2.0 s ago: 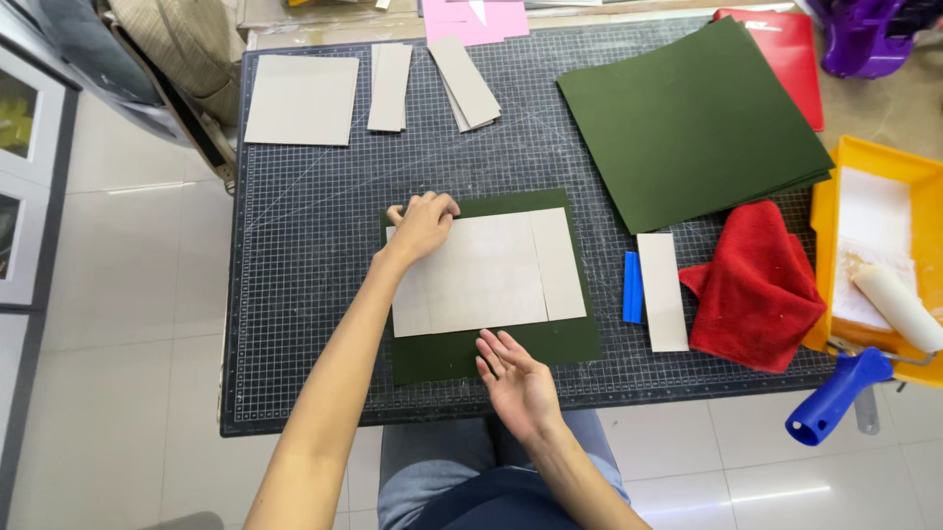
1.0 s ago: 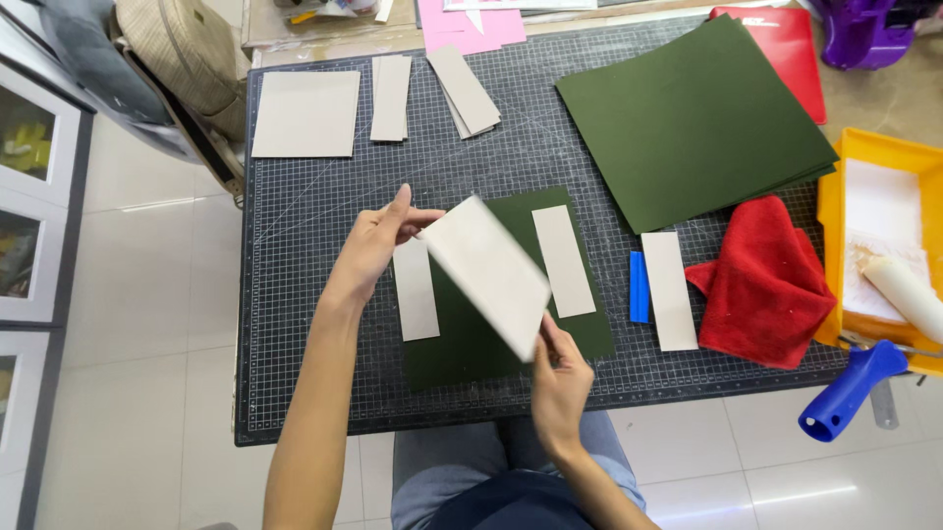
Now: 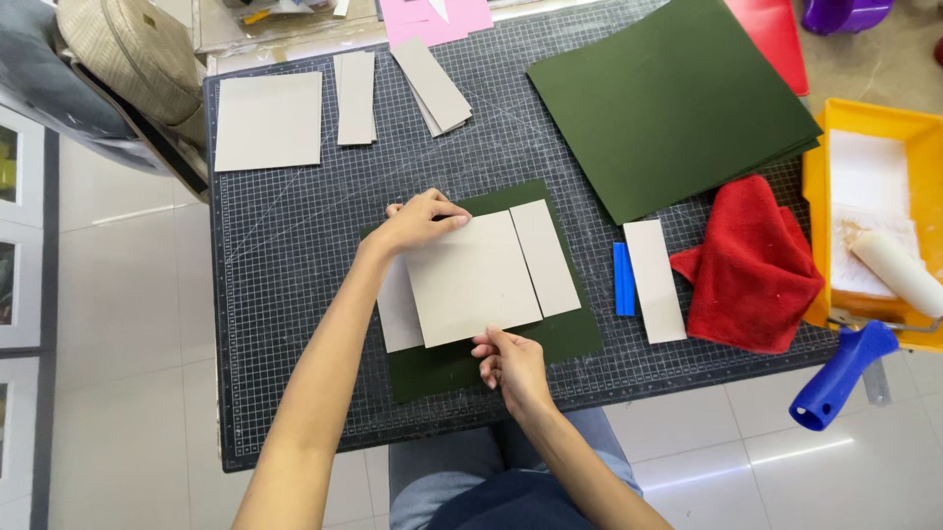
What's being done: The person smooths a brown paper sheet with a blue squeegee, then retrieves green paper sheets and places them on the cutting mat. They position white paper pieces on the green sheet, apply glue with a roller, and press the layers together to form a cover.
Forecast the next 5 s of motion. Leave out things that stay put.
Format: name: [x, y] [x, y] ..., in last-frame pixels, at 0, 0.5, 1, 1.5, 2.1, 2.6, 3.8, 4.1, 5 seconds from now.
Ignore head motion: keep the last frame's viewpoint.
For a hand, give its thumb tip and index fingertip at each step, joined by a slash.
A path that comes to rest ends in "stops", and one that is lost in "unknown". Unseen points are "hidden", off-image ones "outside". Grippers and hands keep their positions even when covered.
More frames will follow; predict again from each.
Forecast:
white board strip: [398, 303] [398, 303] [398, 303] [398, 303] [398, 303] [398, 303] [375, 309] [383, 326] [383, 292]
left hand: [464, 224]/[466, 223] [464, 235]/[468, 226] [465, 243]/[469, 226] [459, 264]/[471, 227] [449, 260]/[475, 225] [489, 258]/[468, 226] [345, 337]/[353, 318] [389, 377]/[378, 338] [415, 325]/[343, 302]
right hand: [493, 329]/[480, 343] [493, 328]/[480, 341] [494, 328]/[481, 340] [496, 326]/[483, 340] [494, 326]/[485, 346] [495, 251]/[501, 212] [369, 332]/[408, 268] [388, 347]/[410, 287] [412, 266]/[399, 240]

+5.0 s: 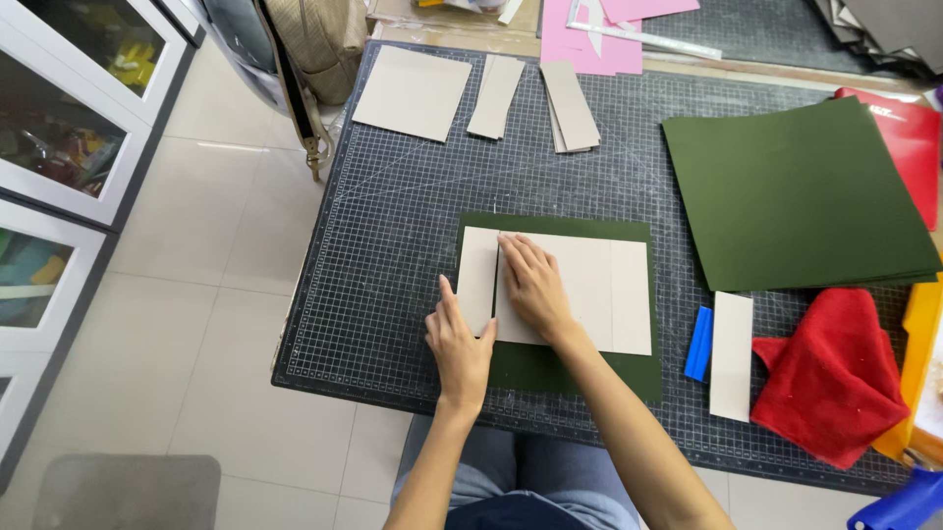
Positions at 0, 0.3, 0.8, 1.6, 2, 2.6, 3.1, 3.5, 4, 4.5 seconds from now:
square white board: [556, 291] [556, 291] [556, 291] [556, 291] [556, 291] [556, 291] [585, 411] hidden hidden hidden
white board strip: [476, 281] [480, 280] [478, 281] [478, 281] [478, 281] [478, 281] [477, 423] hidden hidden hidden
white board strip: [631, 297] [631, 297] [631, 297] [631, 297] [631, 297] [631, 297] [689, 395] hidden hidden hidden
green paper sheet: [556, 305] [556, 305] [556, 305] [556, 305] [556, 305] [556, 305] [584, 428] [550, 306] [543, 297] [543, 297]
blue squeegee: [698, 343] [698, 343] [698, 343] [698, 343] [698, 343] [698, 343] [698, 343] [698, 343] [698, 343] [667, 345]
white board strip: [731, 355] [731, 355] [731, 355] [731, 355] [731, 355] [731, 355] [731, 355] [731, 355] [731, 355] [701, 342]
left hand: [495, 322]/[442, 278] [498, 322]/[445, 280] [495, 329]/[459, 291] [518, 265]/[489, 222] [553, 288]/[523, 235] [465, 298]/[483, 272] [480, 412]/[490, 379] [471, 314]/[434, 278] [537, 428]/[549, 364] [485, 429]/[549, 392]
right hand: [509, 267]/[504, 239] [499, 265]/[496, 242] [499, 265]/[497, 242] [582, 269]/[620, 235] [588, 285]/[618, 246] [551, 454]/[569, 391] [669, 490]/[644, 465] [613, 231]/[616, 194] [678, 351]/[715, 340] [661, 353]/[707, 332]

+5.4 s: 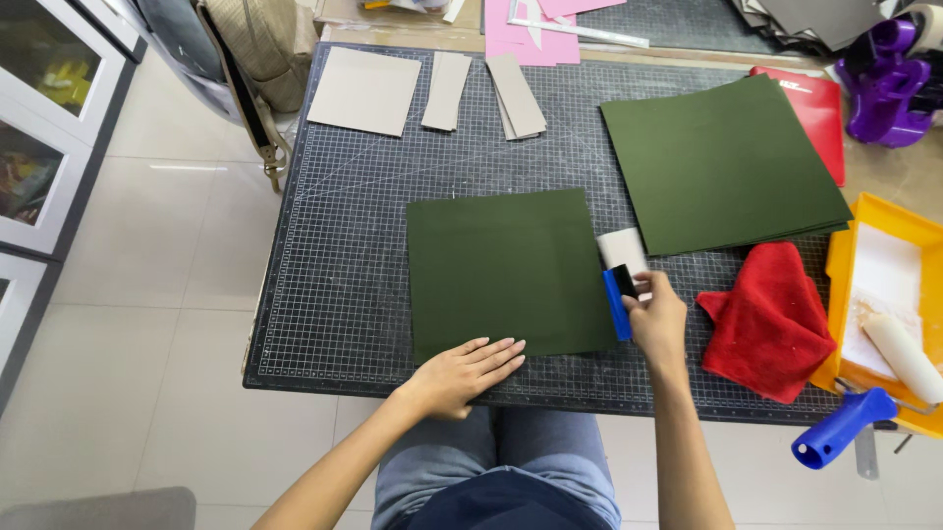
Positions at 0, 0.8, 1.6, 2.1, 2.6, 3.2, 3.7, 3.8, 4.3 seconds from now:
blue squeegee: [619, 302] [397, 247] [421, 336] [472, 250] [559, 227] [429, 282] [442, 307] [438, 310] [584, 301]
left hand: [466, 399]/[522, 358] [472, 399]/[520, 355] [466, 404]/[521, 356] [468, 405]/[521, 358] [472, 404]/[523, 360] [472, 405]/[522, 366] [440, 407]/[488, 376] [441, 403]/[491, 373] [543, 349]/[549, 314]
right hand: [630, 300]/[643, 277] [422, 241]/[405, 205] [440, 312]/[402, 296] [486, 264]/[465, 237] [553, 240]/[564, 213] [457, 292]/[471, 274] [466, 318]/[476, 287] [455, 319]/[467, 289] [598, 306]/[603, 277]

